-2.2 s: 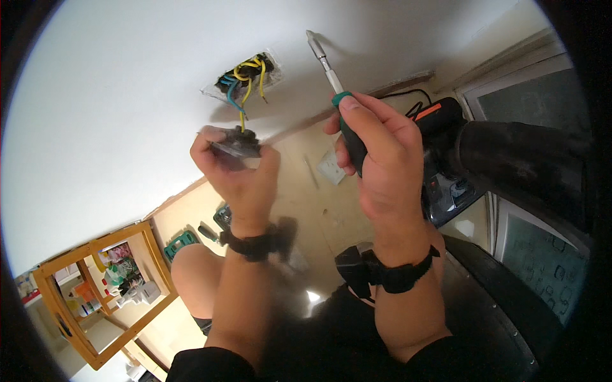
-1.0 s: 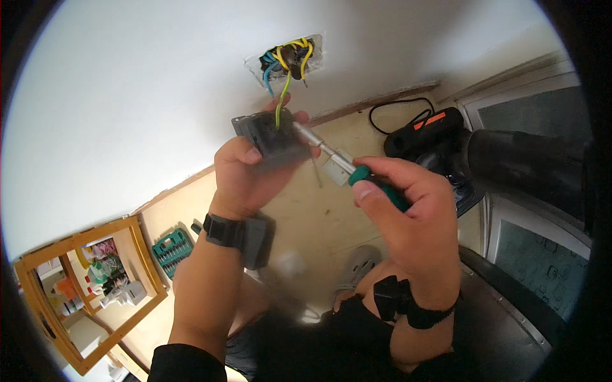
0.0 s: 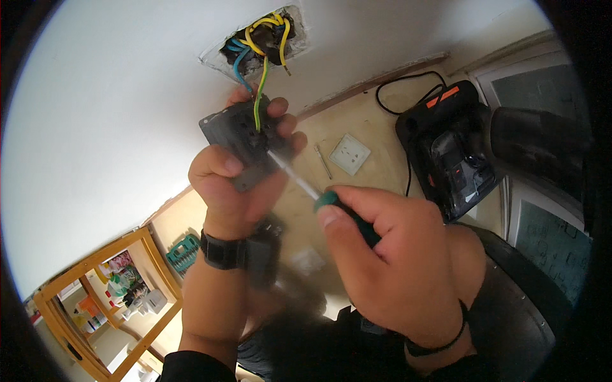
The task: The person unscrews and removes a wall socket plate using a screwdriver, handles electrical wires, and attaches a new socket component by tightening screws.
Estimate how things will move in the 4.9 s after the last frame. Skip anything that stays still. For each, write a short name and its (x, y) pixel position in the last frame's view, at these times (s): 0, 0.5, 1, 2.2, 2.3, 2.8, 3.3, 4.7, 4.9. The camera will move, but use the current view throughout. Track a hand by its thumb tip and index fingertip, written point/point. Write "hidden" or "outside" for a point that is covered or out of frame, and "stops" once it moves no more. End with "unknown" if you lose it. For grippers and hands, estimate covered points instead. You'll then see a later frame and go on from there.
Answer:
dark gray socket plate: (246, 141) (241, 140) (241, 135) (243, 136) (241, 135) (234, 133) (240, 129) stops
green and black screwdriver: (326, 201) (311, 208) (312, 199) (332, 196) (329, 196) (313, 196) (309, 201) (315, 194) (317, 190)
left hand: (229, 169)/(252, 92) (223, 147)/(267, 80) (224, 145)/(278, 84) (227, 152)/(278, 83) (224, 153)/(275, 83) (214, 148)/(270, 82) (223, 147)/(274, 86) (224, 145)/(279, 87) (223, 145)/(273, 87)
right hand: (334, 215)/(339, 218) (317, 217)/(319, 241) (320, 226)/(329, 190) (346, 209)/(343, 204) (346, 212)/(349, 196) (324, 227)/(324, 189) (327, 202)/(300, 229) (326, 187)/(302, 221) (310, 219)/(318, 202)

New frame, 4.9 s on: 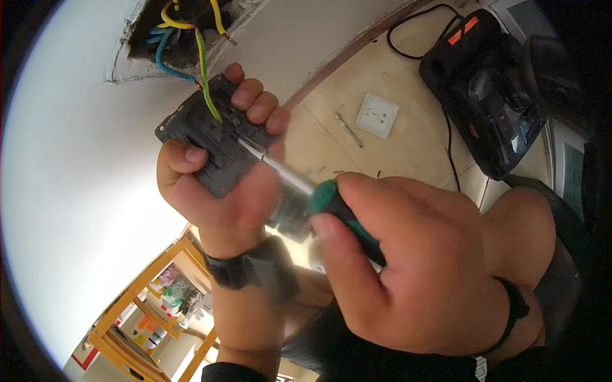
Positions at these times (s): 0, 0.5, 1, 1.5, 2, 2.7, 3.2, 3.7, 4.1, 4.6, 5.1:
dark gray socket plate: (215, 135) (219, 138) (223, 140) (219, 145) (219, 145) (239, 159) (235, 173) (236, 157) (224, 165) (238, 159) (227, 158)
green and black screwdriver: (323, 197) (345, 205) (354, 202) (353, 204) (360, 218) (408, 218) (423, 228) (413, 186) (373, 113) (293, 45) (265, 54)
green-yellow ground wire: (205, 77) (205, 77) (205, 77) (205, 77) (205, 77) (205, 77) (205, 77) (205, 77) (205, 77) (227, 89) (210, 59)
left hand: (192, 166)/(241, 69) (191, 179)/(243, 65) (192, 182)/(244, 65) (191, 182)/(242, 68) (191, 182)/(241, 65) (179, 180)/(255, 65) (168, 187)/(249, 87) (200, 179)/(260, 80) (200, 189)/(207, 99) (285, 168)/(202, 131) (260, 161)/(191, 139)
right hand: (318, 242)/(329, 212) (382, 257)/(385, 181) (390, 252)/(414, 212) (380, 261)/(419, 199) (375, 275)/(409, 215) (439, 256)/(468, 210) (447, 266)/(483, 220) (452, 248)/(468, 197) (368, 144)/(340, 123) (223, 71)/(231, 81) (204, 68)/(209, 95)

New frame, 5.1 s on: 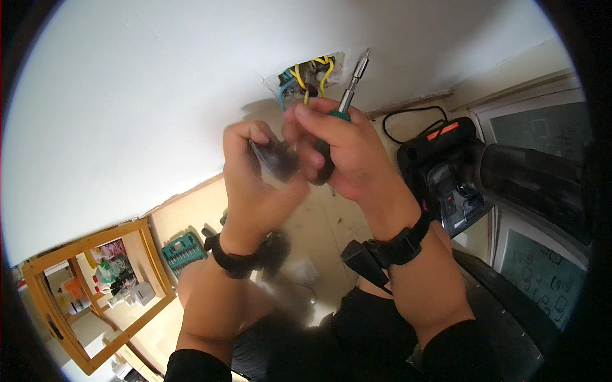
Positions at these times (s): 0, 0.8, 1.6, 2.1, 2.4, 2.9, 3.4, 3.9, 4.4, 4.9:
dark gray socket plate: (275, 159) (293, 165) (289, 166) (290, 166) (288, 167) (288, 163) (272, 155) (274, 170) (270, 161) (268, 169)
green and black screwdriver: (339, 116) (339, 114) (333, 109) (329, 111) (324, 108) (323, 109) (316, 111) (311, 110) (317, 116) (316, 115)
green-yellow ground wire: (306, 98) (310, 96) (307, 109) (307, 111) (301, 109) (302, 111) (297, 110) stops
left hand: (290, 171)/(265, 135) (319, 187)/(274, 131) (273, 143)/(273, 138) (325, 179)/(257, 133) (313, 164)/(280, 139) (270, 136)/(304, 150) (296, 163)/(267, 134) (303, 172)/(255, 143) (292, 181)/(266, 117) (301, 175)/(247, 140)
right hand: (306, 103)/(296, 117) (300, 101)/(292, 119) (288, 124)/(301, 129) (288, 124)/(305, 126) (285, 123)/(299, 123) (287, 124)/(302, 126) (281, 122)/(296, 122) stops

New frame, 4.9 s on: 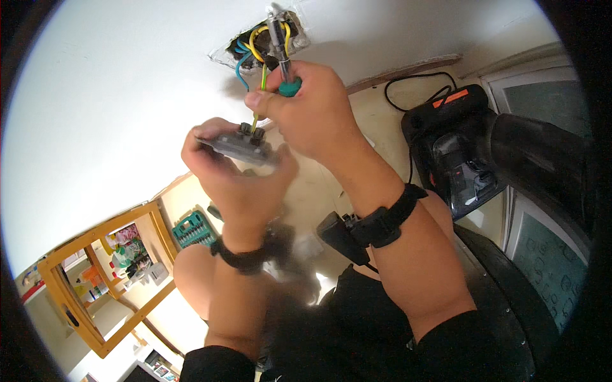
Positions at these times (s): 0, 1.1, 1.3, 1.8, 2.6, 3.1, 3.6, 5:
dark gray socket plate: (238, 147) (238, 142) (240, 143) (228, 142) (246, 146) (256, 144) (252, 142) (267, 142)
green and black screwdriver: (289, 86) (294, 98) (293, 92) (284, 98) (305, 93) (310, 89) (313, 89) (314, 96)
green-yellow ground wire: (263, 86) (265, 73) (267, 73) (265, 78) (270, 90) (274, 89) (275, 86) (286, 79)
left hand: (277, 150)/(212, 121) (275, 160)/(220, 108) (279, 161)/(225, 113) (258, 172)/(222, 101) (279, 152)/(213, 131) (245, 145)/(255, 111) (287, 157)/(233, 117) (278, 148)/(249, 120)
right hand: (251, 98)/(271, 99) (252, 122)/(266, 97) (249, 116)/(270, 93) (251, 149)/(265, 99) (263, 120)/(259, 100) (272, 112)/(267, 95) (271, 108)/(269, 95) (273, 105)/(284, 107)

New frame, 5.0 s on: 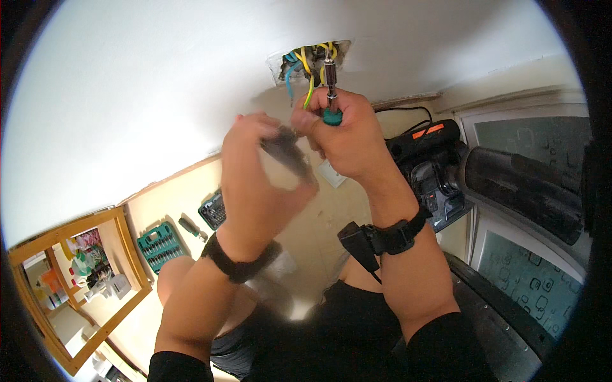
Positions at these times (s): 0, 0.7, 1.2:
dark gray socket plate: (286, 153) (281, 151) (268, 147)
green and black screwdriver: (332, 116) (330, 114) (343, 128)
green-yellow ground wire: (309, 95) (305, 100) (298, 105)
left hand: (290, 160)/(278, 128) (275, 147)/(292, 129) (267, 168)/(263, 103)
right hand: (292, 118)/(300, 121) (291, 118)/(304, 122) (301, 137)/(310, 129)

